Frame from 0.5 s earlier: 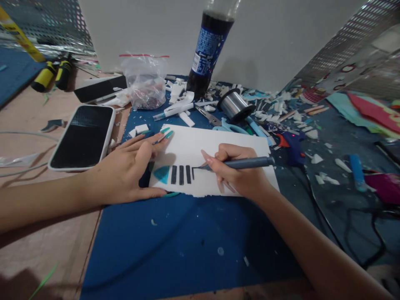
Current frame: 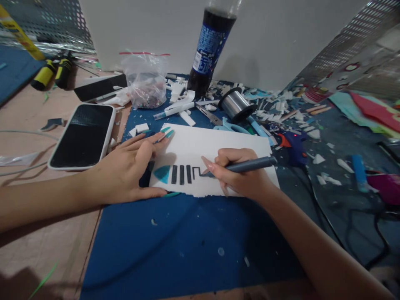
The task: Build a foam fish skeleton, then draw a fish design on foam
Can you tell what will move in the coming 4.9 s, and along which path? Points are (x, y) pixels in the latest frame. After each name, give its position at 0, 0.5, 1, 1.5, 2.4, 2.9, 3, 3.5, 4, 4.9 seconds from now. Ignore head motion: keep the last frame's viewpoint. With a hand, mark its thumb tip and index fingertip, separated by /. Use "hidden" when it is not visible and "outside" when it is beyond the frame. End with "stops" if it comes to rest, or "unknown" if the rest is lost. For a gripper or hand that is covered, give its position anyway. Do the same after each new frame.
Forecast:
right hand: (208, 163)/(230, 178) (208, 166)/(229, 179) (203, 170)/(224, 182) (209, 168)/(233, 179) (206, 162)/(228, 175) (204, 162)/(226, 175) (205, 162)/(226, 175) (202, 163)/(222, 176) (204, 169)/(228, 178) (208, 161)/(230, 175)

